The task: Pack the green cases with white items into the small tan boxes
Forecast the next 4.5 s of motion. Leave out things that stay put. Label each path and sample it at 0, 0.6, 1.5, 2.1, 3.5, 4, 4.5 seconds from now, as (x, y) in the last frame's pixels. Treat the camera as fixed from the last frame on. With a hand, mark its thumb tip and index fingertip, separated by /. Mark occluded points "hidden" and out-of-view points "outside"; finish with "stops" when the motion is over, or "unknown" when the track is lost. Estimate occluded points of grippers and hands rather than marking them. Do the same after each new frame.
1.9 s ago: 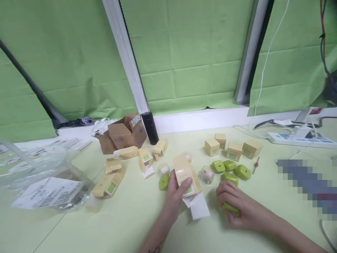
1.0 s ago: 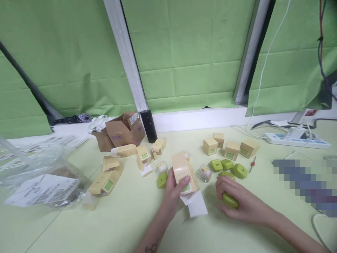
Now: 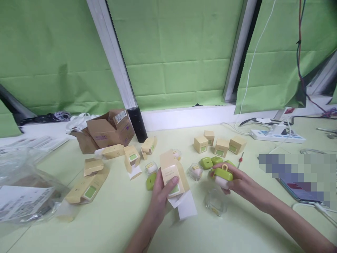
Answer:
small tan box with green label: (173, 179) (170, 181) (171, 183) (171, 183) (197, 198) (185, 194) (186, 194)
green case lid: (223, 174) (220, 201) (222, 204) (222, 207) hidden hidden hidden
clear plastic case base: (216, 202) (216, 210) (218, 213) (218, 214) hidden hidden hidden
left hand: (177, 176)/(171, 162) (177, 178)/(172, 164) (178, 180)/(174, 166) (180, 180)/(175, 166) (192, 186)/(193, 178) (184, 182)/(183, 170) (186, 184)/(187, 175)
right hand: (225, 182)/(213, 170) (218, 209)/(210, 191) (219, 209)/(212, 196) (220, 214)/(208, 196) (204, 181)/(195, 179) (192, 224)/(180, 215) (195, 214)/(187, 213)

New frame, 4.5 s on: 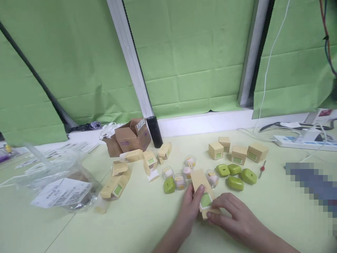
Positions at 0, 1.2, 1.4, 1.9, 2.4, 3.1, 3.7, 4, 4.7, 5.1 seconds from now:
small tan box with green label: (204, 194) (214, 200) (214, 200) (258, 145) (270, 148) stops
green case lid: (169, 186) (169, 186) (169, 186) (169, 186) (169, 186) (170, 187) (213, 193) (215, 196) stops
small yellow ring: hidden hidden hidden hidden hidden (180, 175) (215, 190) (215, 193) (221, 190) (224, 188)
left hand: (203, 187)/(204, 179) (221, 214)/(210, 189) (218, 208)/(208, 189) unknown
right hand: (213, 217)/(205, 215) (214, 190)/(210, 190) (213, 189)/(208, 181) (256, 147)/(254, 135) (269, 143)/(265, 136) (181, 178)/(180, 178) (215, 194)/(216, 196) (218, 195)/(218, 201) (216, 194)/(215, 198) (223, 193)/(226, 192)

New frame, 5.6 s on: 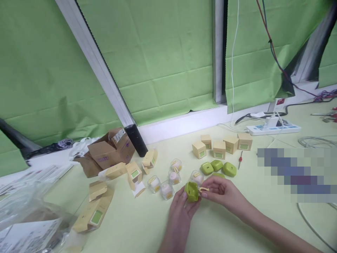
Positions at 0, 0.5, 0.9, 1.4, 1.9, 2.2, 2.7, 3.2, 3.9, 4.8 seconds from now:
green case lid: (192, 191) (199, 193) (199, 194) (203, 200) (202, 211) (202, 208) (189, 205) (194, 251) (178, 193) (178, 187)
small yellow ring: (204, 189) (202, 192) (202, 191) (203, 199) (204, 210) hidden hidden hidden hidden hidden
clear plastic case base: (167, 191) (167, 191) (167, 191) (167, 191) (167, 191) (167, 191) (167, 191) (169, 189) (203, 202) outside
white rounded item: (166, 190) (166, 190) (166, 190) (166, 190) (166, 190) (166, 190) (166, 190) (170, 185) hidden (209, 180)
left hand: (186, 193)/(189, 186) (198, 200)/(201, 191) (198, 201)/(199, 194) (202, 208)/(202, 202) (206, 210)/(208, 210) (199, 211)/(197, 209) (184, 200)/(191, 195) (188, 245)/(205, 243) (173, 189)/(177, 187) (174, 188)/(179, 184)
right hand: (202, 194)/(201, 187) (203, 194)/(199, 193) (203, 194)/(198, 193) (204, 199)/(203, 204) (204, 210)/(198, 211) (202, 223)/(199, 207) (199, 180)/(193, 178) (168, 192)/(163, 177) (204, 209)/(202, 196) (207, 180)/(204, 176)

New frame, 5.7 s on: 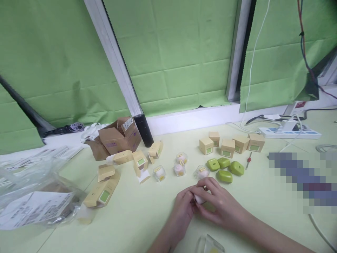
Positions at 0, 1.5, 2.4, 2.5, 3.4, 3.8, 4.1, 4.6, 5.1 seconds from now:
green case lid: hidden (206, 201) (208, 201) (207, 200) (195, 186) (194, 186) (194, 187) (195, 187) (207, 193)
clear plastic case base: (211, 246) (211, 246) (211, 246) (211, 246) (205, 193) (203, 190) (203, 190) (202, 190) (207, 200)
white rounded item: (200, 198) (197, 198) (198, 197) (198, 197) (200, 190) (201, 188) (201, 188) (200, 189) (203, 185)
left hand: (196, 191)/(203, 190) (205, 196)/(204, 196) (206, 196)/(205, 195) (206, 196)/(205, 195) (189, 184)/(193, 180) (187, 184)/(192, 179) (190, 185)/(194, 181) (190, 186)/(195, 185) (176, 173)/(179, 170)
right hand: (202, 204)/(191, 196) (208, 205)/(208, 204) (211, 206)/(208, 205) (210, 205)/(209, 204) (212, 200)/(199, 180) (214, 200)/(199, 185) (214, 201)/(200, 186) (211, 200)/(198, 186) (208, 206)/(200, 180)

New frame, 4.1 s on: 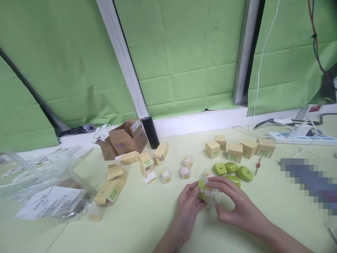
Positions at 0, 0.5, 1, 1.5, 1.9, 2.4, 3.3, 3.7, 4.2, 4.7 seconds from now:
green case lid: (202, 190) (202, 189) (215, 196) (220, 185) (232, 166) (225, 172) hidden hidden hidden hidden
small yellow ring: hidden hidden (222, 200) (230, 179) (236, 164) (226, 172) hidden hidden hidden hidden
clear plastic case base: (212, 193) (210, 193) (213, 203) (211, 187) (221, 166) (216, 174) hidden hidden hidden hidden
white rounded item: (208, 191) (208, 192) (211, 188) (213, 184) (225, 167) hidden hidden hidden hidden hidden
small tan box with green label: (147, 163) (147, 163) (147, 163) (144, 166) (220, 202) (221, 208) (198, 186) (200, 187) (204, 190) (202, 187)
left hand: (197, 187)/(201, 184) (197, 188)/(202, 187) (183, 175)/(186, 172) (147, 161)/(138, 155) (219, 200)/(214, 179) (220, 209)/(213, 189) (193, 179)/(192, 170) (196, 180)/(198, 172) (201, 182)/(204, 179) (199, 182)/(199, 172)
right hand: (222, 206)/(207, 188) (219, 204)/(205, 189) (216, 210)/(207, 183) (216, 191)/(215, 171) (229, 165)/(222, 162) (221, 172)/(217, 170) (216, 226)/(204, 213) (210, 220)/(199, 206) (210, 217)/(203, 210) (217, 211)/(210, 210)

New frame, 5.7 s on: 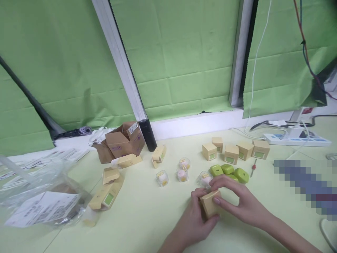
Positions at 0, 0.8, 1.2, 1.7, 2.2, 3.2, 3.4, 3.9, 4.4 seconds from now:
small tan box with green label: (211, 204) (211, 203) (211, 203) (199, 154) stops
clear plastic case base: (182, 176) (182, 176) (182, 176) (181, 177) (184, 182) (205, 197) (210, 199) stops
white rounded item: (182, 174) (182, 174) (182, 174) (182, 175) (185, 178) (237, 189) (233, 204) (238, 195) (230, 179)
small yellow ring: hidden hidden hidden hidden hidden (232, 185) (224, 196) (228, 187) (216, 175)
green case lid: (216, 170) (216, 170) (216, 170) (216, 170) (216, 170) (216, 170) (216, 170) (218, 164) (204, 180)
left hand: (216, 218)/(208, 197) (217, 221)/(205, 191) (214, 221)/(195, 185) (181, 184)/(179, 171) (188, 183)/(183, 178) (200, 204)/(194, 192) (204, 194)/(193, 181) (221, 173)/(219, 161) (201, 181)/(207, 179)
right hand: (217, 199)/(214, 194) (210, 191)/(208, 194) (216, 211)/(204, 189) (194, 156)/(190, 150) (201, 183)/(196, 181) (231, 186)/(227, 183) (227, 199)/(221, 191) (227, 181)/(224, 182) (215, 179)/(213, 177)

